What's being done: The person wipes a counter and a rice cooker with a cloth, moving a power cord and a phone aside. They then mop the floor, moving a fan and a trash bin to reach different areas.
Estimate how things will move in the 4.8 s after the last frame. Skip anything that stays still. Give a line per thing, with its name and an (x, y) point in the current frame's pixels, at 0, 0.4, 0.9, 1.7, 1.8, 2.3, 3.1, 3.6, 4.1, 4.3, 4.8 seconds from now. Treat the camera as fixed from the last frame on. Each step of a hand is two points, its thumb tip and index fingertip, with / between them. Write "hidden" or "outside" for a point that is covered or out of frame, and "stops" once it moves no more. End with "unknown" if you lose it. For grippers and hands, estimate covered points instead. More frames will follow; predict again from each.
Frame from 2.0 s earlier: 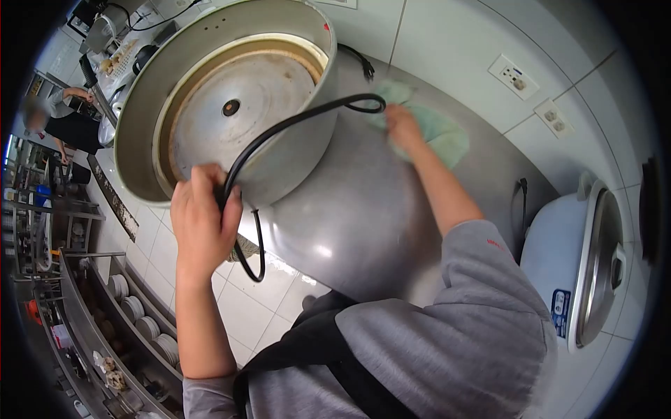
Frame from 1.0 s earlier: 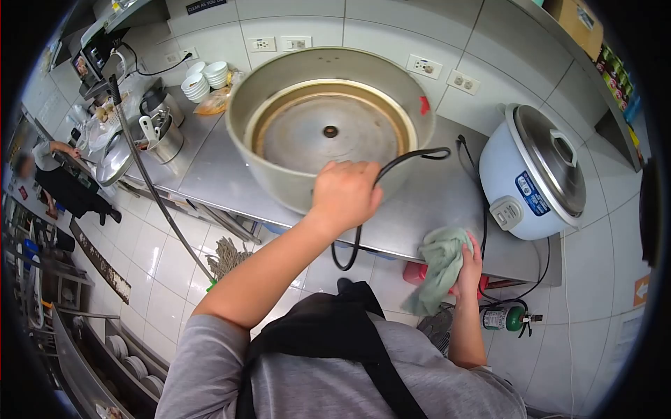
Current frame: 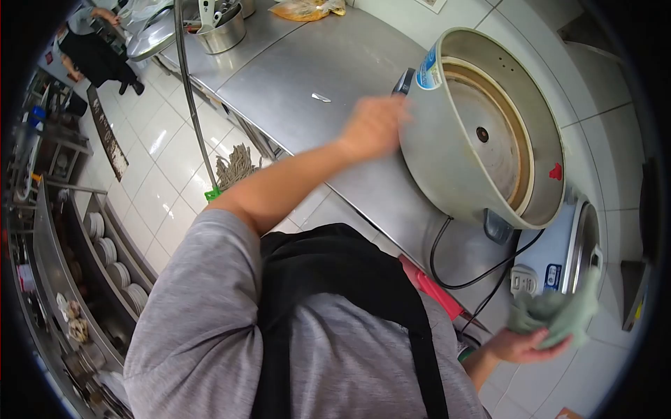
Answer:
light green cloth: (556, 311) (389, 193) (372, 76) (258, 86) (313, 68) (281, 117) (200, 86) (189, 80) (195, 92) (193, 91) (199, 87)
small white scrap: (321, 98) (302, 109) (239, 62) (229, 63) (231, 62) (186, 144) (154, 273) (172, 326) (97, 273) (77, 245) (59, 183)
left hand: (395, 139)/(410, 128) (294, 106)/(298, 104) (234, 64)/(235, 63) (228, 64)/(228, 61) (228, 64)/(228, 62) (175, 226)/(175, 223) (151, 276)/(153, 277) (173, 328)/(173, 329) (98, 277)/(98, 275) (76, 251)/(76, 248) (96, 287)/(97, 287)
right hand: (548, 324)/(570, 330) (370, 193)/(397, 176) (384, 49)/(409, 58) (256, 97)/(260, 79) (308, 71)/(319, 58) (270, 141)/(275, 121) (200, 93)/(201, 73) (197, 91)/(191, 70) (202, 100)/(200, 82) (196, 99)/(198, 82) (194, 97)/(197, 83)

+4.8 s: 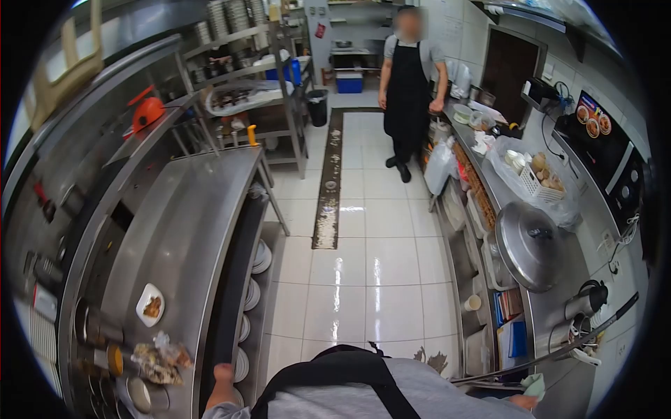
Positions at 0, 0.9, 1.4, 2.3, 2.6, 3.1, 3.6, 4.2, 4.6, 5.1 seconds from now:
light green cloth: (534, 389) (452, 202) (408, 146) (376, 104) (369, 95) hidden hidden (383, 87) (413, 97) (471, 122)
small white scrap: (343, 293) (351, 141) hidden hidden hidden hidden hidden hidden hidden hidden
left hand: (229, 364)/(229, 364) (345, 141)/(348, 143) (282, 189)/(281, 191) (320, 112)/(320, 114) (317, 112)/(315, 114) (318, 84)/(316, 84) (334, 100)/(336, 102) (387, 90)/(390, 99) (427, 104)/(423, 109) (479, 134)/(487, 131)
right hand: (524, 388)/(534, 381) (468, 314)/(472, 316) (415, 164)/(417, 158) (393, 136)/(395, 138) (376, 102)/(375, 101) (373, 105)/(376, 108) (362, 102)/(365, 107) (380, 91)/(380, 98) (366, 132)/(367, 138) (325, 150)/(323, 151)

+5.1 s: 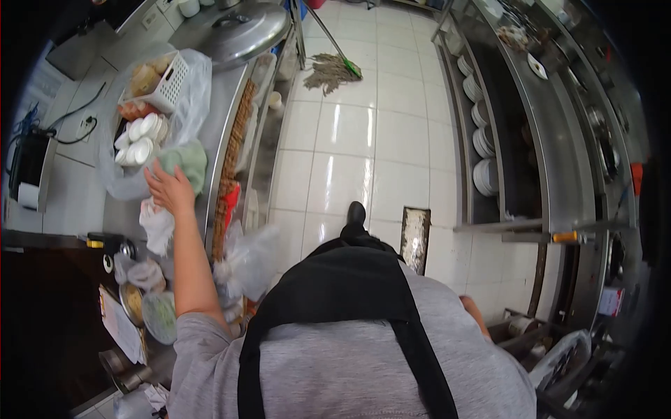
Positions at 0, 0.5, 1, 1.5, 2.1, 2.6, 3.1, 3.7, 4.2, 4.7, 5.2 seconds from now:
light green cloth: (185, 166) (187, 113) hidden hidden hidden hidden hidden hidden hidden hidden hidden
string mop with metal handle: (330, 40) (330, 40) (330, 40) outside outside outside outside outside outside (454, 13) (465, 36)
left hand: (180, 167)/(160, 161) (213, 51)/(202, 46) outside outside outside outside outside outside (423, 10)/(429, 10) (453, 50)/(460, 50) (455, 91)/(462, 91)
right hand: (454, 297)/(454, 300) (456, 137)/(458, 137) (455, 133)/(457, 139) (459, 48)/(461, 53) outside outside outside outside outside outside outside

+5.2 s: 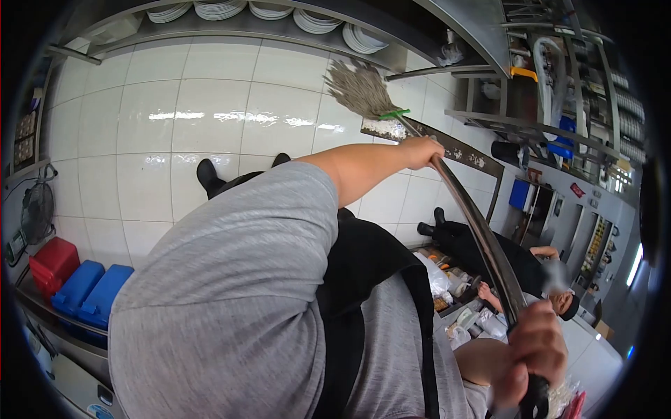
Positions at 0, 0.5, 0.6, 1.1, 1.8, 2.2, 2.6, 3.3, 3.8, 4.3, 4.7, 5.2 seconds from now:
string mop with metal handle: (438, 164) (321, 137) (242, 122) (84, 114) (83, 101) (88, 88) (100, 130) (406, 172) (394, 176) (48, 171) (28, 183) (88, 203)
left hand: (431, 166)/(437, 158) (343, 129)/(343, 123) (299, 114)/(294, 107) (137, 85)/(134, 80) (144, 65)/(135, 68) (136, 75)/(130, 73) (146, 113)/(137, 114) (401, 165)/(405, 158) (410, 160)/(408, 150) (125, 115)/(118, 112) (60, 148)/(53, 146) (142, 134)/(137, 128)
right hand: (520, 377)/(521, 362) outside outside (68, 309)/(56, 302) (40, 296)/(42, 244) (38, 172)/(47, 159) (74, 280)/(101, 271) (507, 385)/(523, 366) outside unknown

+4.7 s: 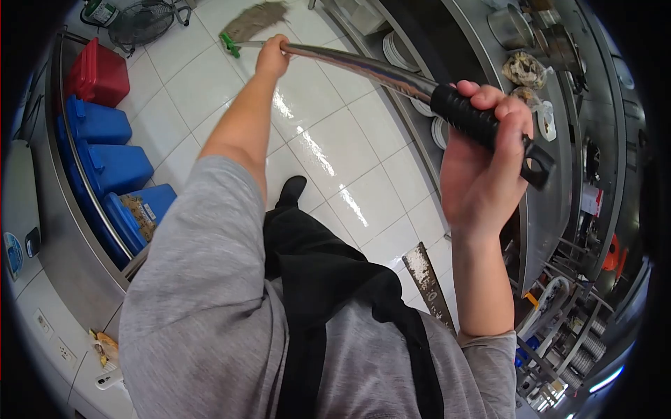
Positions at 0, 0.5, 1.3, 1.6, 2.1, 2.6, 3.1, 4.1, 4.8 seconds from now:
string mop with metal handle: (299, 50) (416, 242) (456, 357) (430, 277) (263, 132) (376, 287) (419, 372) (260, 210) (459, 206)
left hand: (289, 53)/(288, 41) (394, 188)/(394, 179) (448, 340)/(448, 335) (422, 250)/(427, 245) (277, 89)/(273, 86) (375, 241)/(373, 232) (420, 361)/(421, 351) (271, 161)/(265, 142) (420, 193)/(411, 179)
right hand: (521, 129)/(508, 99) (522, 396)/(525, 390) outside outside (524, 329)/(551, 257) (512, 412)/(513, 399) outside (480, 393)/(500, 362) (568, 378)/(584, 364)

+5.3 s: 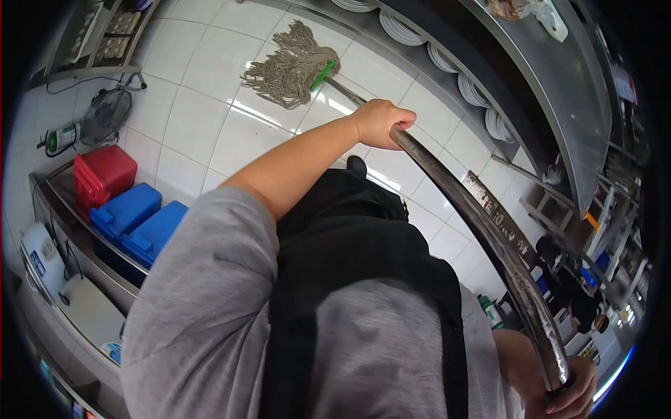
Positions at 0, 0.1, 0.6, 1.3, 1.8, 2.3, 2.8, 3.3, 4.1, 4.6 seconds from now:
string mop with metal handle: (402, 138) (414, 139) (417, 128) (502, 228) (457, 184) (453, 214) (505, 278) (500, 302) (135, 194) (267, 225)
left hand: (407, 145)/(398, 128) (415, 150)/(408, 132) (397, 139)/(395, 122) (475, 213)/(479, 202) (404, 144)/(408, 132) (408, 176)/(418, 167) (488, 261)/(494, 258) (482, 274)/(485, 269) (190, 131)/(185, 136) (293, 164)/(286, 159)

